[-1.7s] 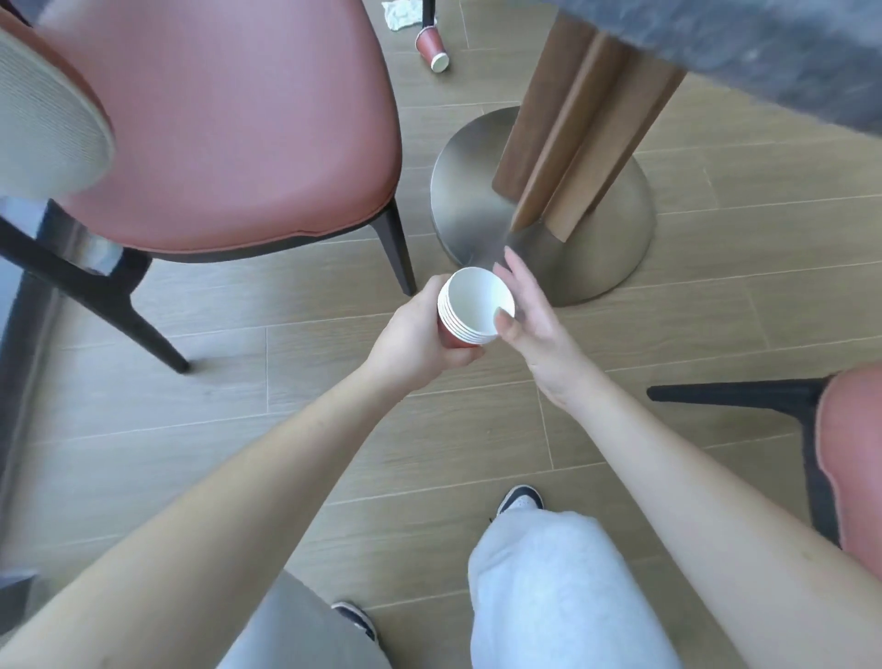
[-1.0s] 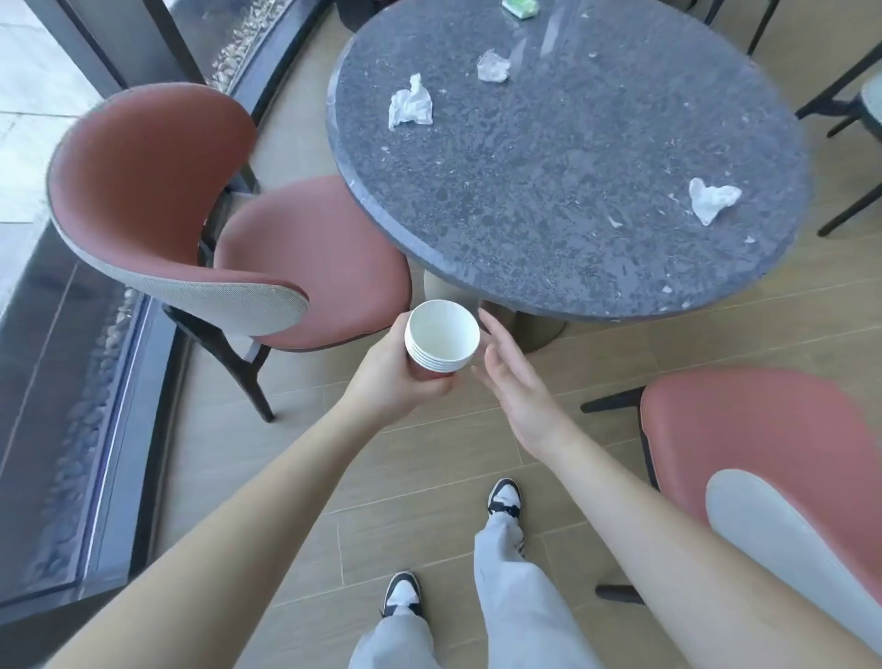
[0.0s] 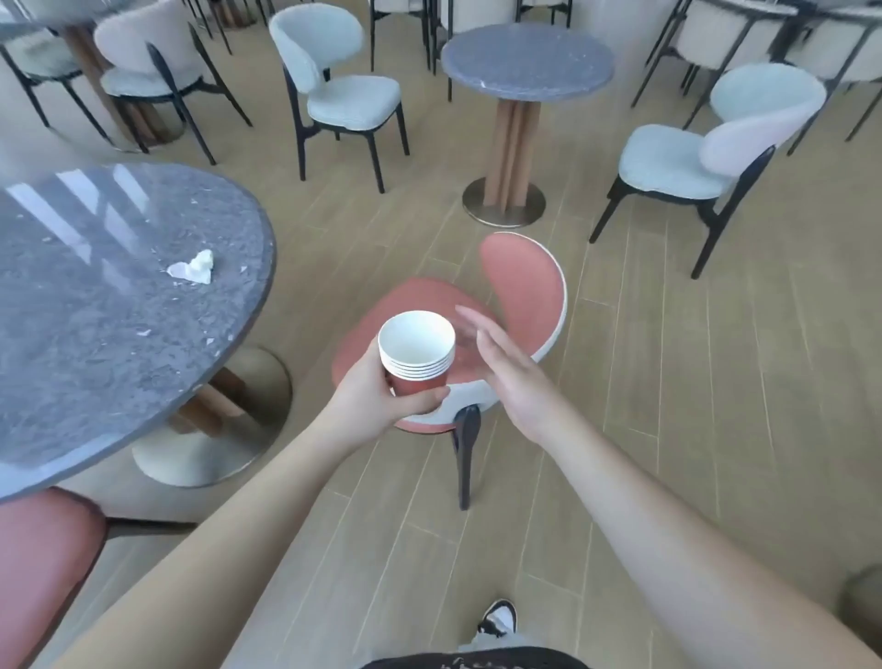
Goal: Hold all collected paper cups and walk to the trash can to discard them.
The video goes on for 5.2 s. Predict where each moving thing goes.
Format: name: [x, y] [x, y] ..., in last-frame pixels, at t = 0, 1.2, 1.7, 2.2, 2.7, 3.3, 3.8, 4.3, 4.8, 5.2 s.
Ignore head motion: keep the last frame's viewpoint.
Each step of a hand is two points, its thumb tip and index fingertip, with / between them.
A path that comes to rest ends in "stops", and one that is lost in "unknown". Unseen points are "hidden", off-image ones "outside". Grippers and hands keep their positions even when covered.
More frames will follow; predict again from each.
stack of red paper cups: [416, 355] [689, 176] [702, 126] [646, 66] [592, 35] [484, 25] [411, 3] outside outside [203, 4]
left hand: [448, 396]/[419, 333] [720, 186]/[684, 168] [729, 132]/[696, 119] [667, 70]/[644, 60] [610, 36]/[587, 32] [499, 19]/[472, 24] outside/[403, 2] outside outside outside/[194, 5]
right hand: [474, 327]/[457, 310] [781, 154]/[753, 153] [775, 106]/[743, 108] [695, 44]/[675, 44] [622, 18]/[601, 23] [500, 6]/[485, 13] outside outside outside outside

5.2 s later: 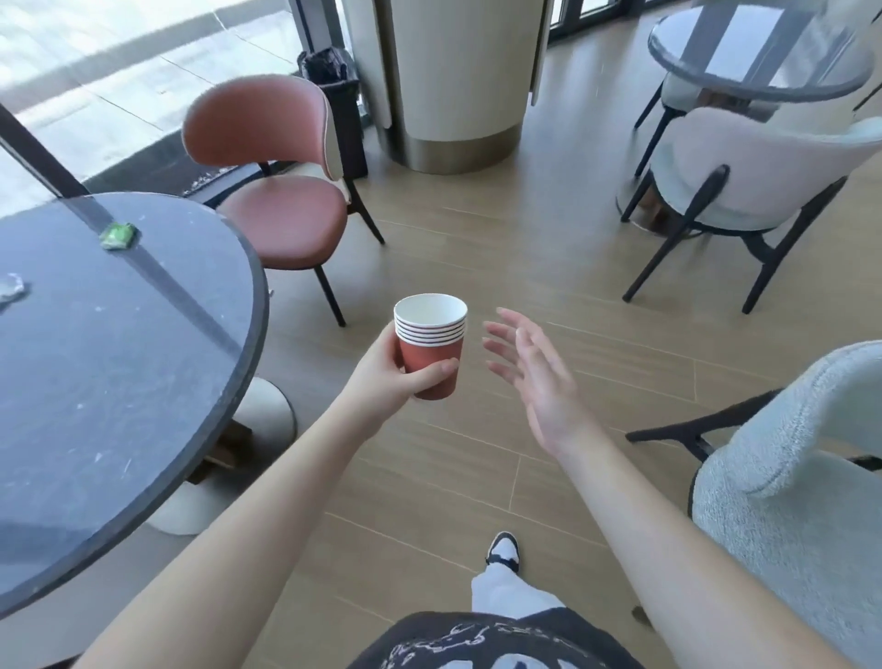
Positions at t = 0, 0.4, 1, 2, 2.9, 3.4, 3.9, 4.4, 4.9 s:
stack of red paper cups: [430, 345] [414, 246] [379, 132] [376, 35] outside outside outside outside outside
left hand: [457, 363]/[437, 320] [440, 255]/[417, 229] [398, 133]/[375, 124] [391, 30]/[373, 35] outside outside outside outside outside/[134, 11]
right hand: [517, 332]/[492, 315] [481, 222]/[459, 218] [425, 108]/[411, 105] [409, 9]/[398, 15] outside outside outside outside outside

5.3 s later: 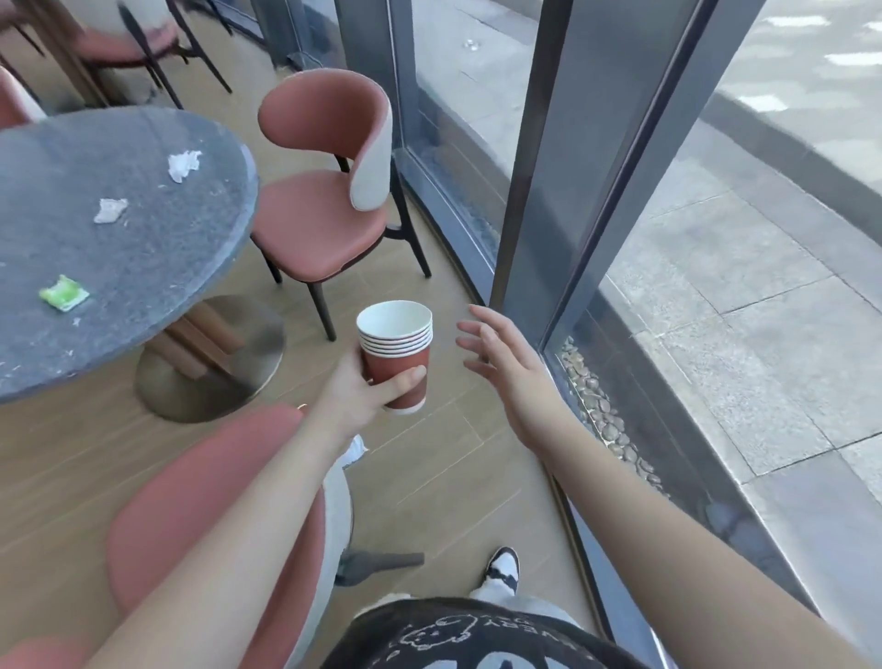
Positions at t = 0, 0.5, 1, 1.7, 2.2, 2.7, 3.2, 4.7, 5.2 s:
stack of red paper cups: [395, 353] [350, 278] [273, 219] [228, 241] [212, 293] [255, 349] [305, 390] [329, 413] [322, 405]
single red paper cup: [305, 415] [305, 415] [305, 415] [305, 415] [305, 415] [305, 415] [305, 415] [302, 405] [309, 393]
left hand: [424, 375]/[403, 341] [380, 284]/[347, 266] [298, 215]/[268, 212] [254, 224]/[217, 244] [243, 286]/[194, 293] [274, 336]/[247, 358] [321, 385]/[300, 395] [340, 407]/[323, 421] [332, 399]/[314, 411]
right hand: [481, 326]/[464, 310] [418, 236]/[402, 232] [326, 178]/[309, 179] [256, 194]/[242, 202] [241, 255]/[232, 262] [258, 332]/[254, 339] [281, 374]/[278, 380] [301, 390]/[294, 395] [304, 380]/[308, 382]

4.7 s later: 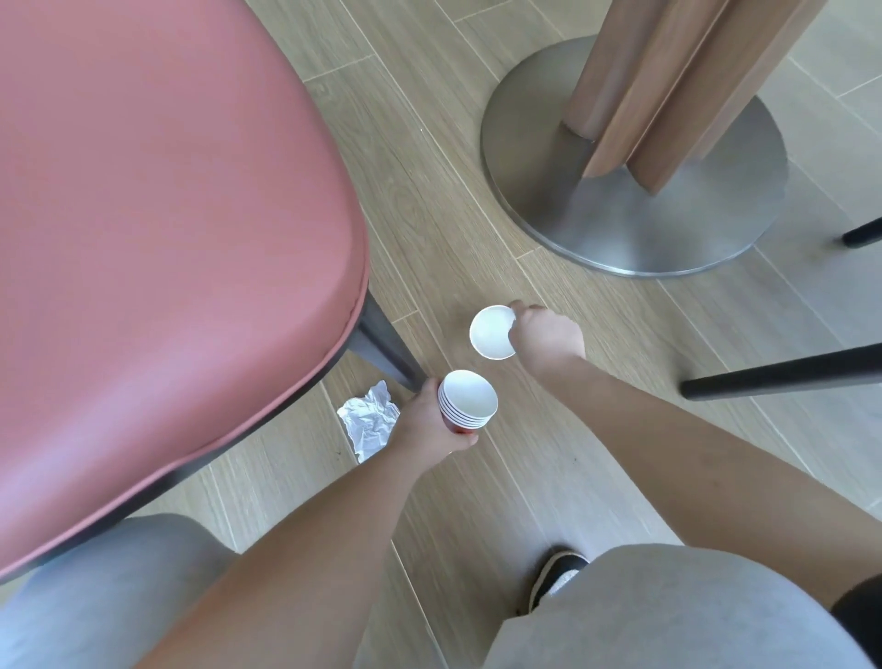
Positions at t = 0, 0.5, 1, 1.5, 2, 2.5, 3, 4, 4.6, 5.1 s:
stack of red paper cups: [466, 403] [486, 384] [497, 376] [508, 376] [544, 377] hidden hidden hidden hidden hidden
single red paper cup: [495, 332] [514, 352] [505, 367] hidden hidden hidden hidden hidden hidden hidden
left hand: [477, 436]/[447, 388] [503, 411]/[475, 365] [508, 410]/[482, 365] [516, 412]/[500, 367] [562, 430]/[521, 362] unknown
right hand: [530, 326]/[518, 312] [550, 335]/[546, 346] [515, 359]/[517, 322] [506, 395]/[514, 333] [557, 381]/[551, 307] unknown

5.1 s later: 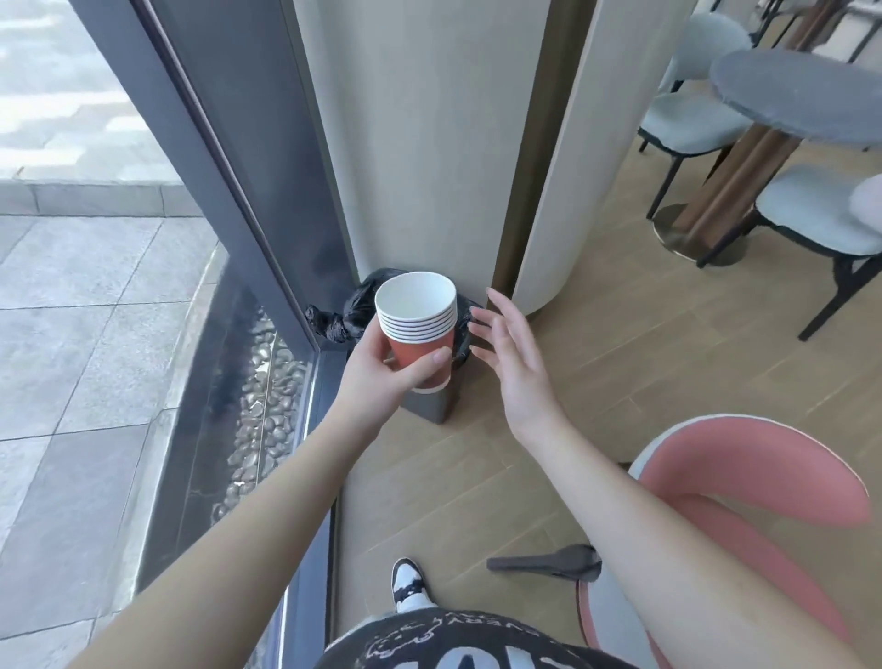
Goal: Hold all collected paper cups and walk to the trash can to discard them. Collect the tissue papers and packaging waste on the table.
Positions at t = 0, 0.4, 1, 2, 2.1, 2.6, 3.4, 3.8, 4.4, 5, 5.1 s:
stack of red paper cups: [418, 327] [358, 269] [391, 219] [399, 295] [400, 304] [412, 306] hidden hidden hidden hidden hidden
left hand: [447, 351]/[418, 301] [382, 284]/[362, 252] [410, 236]/[391, 212] [408, 307]/[395, 288] [407, 316]/[394, 299] [408, 310]/[389, 287] [447, 213]/[454, 206] [555, 201]/[566, 185] [692, 194]/[706, 171] [802, 188]/[830, 173] [823, 191]/[853, 180]
right hand: [493, 316]/[485, 292] [427, 250]/[422, 232] [435, 198]/[431, 189] [431, 264]/[432, 261] [431, 274]/[433, 272] [432, 276]/[435, 271] [480, 222]/[482, 219] [584, 215]/[593, 203] [715, 222]/[742, 204] [820, 213]/[856, 213] [837, 216]/[874, 218]

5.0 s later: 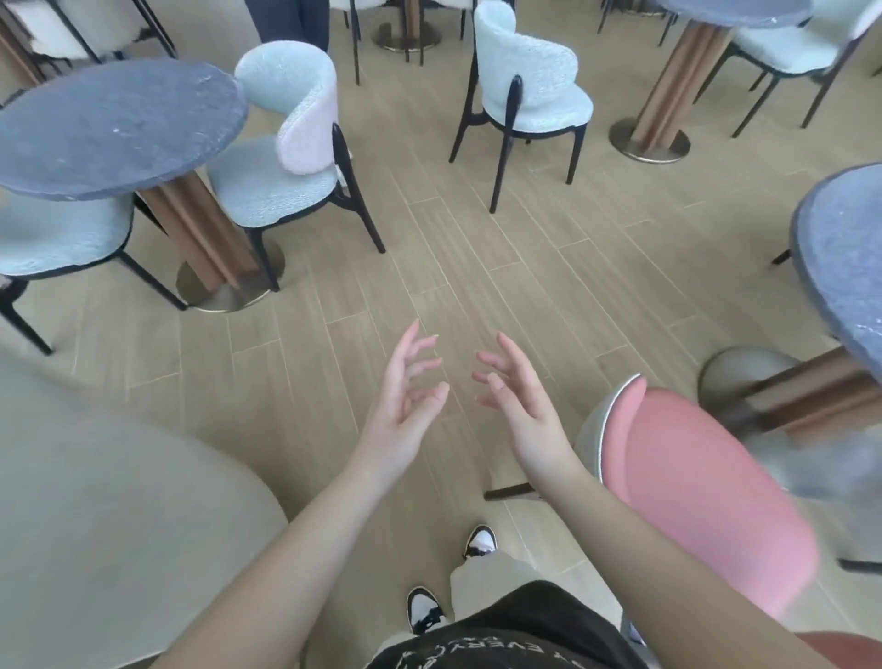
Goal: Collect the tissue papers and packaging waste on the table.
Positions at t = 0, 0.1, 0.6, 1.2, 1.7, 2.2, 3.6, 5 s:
left hand: [446, 383]/[419, 324] [455, 358]/[432, 301] [508, 231]/[494, 194] [530, 140]/[534, 120] [605, 113]/[617, 98] [693, 85]/[707, 73] outside outside
right hand: [488, 378]/[493, 335] [492, 357]/[499, 317] [528, 236]/[536, 212] [556, 159]/[574, 140] [631, 128]/[650, 121] [717, 109]/[735, 100] outside outside

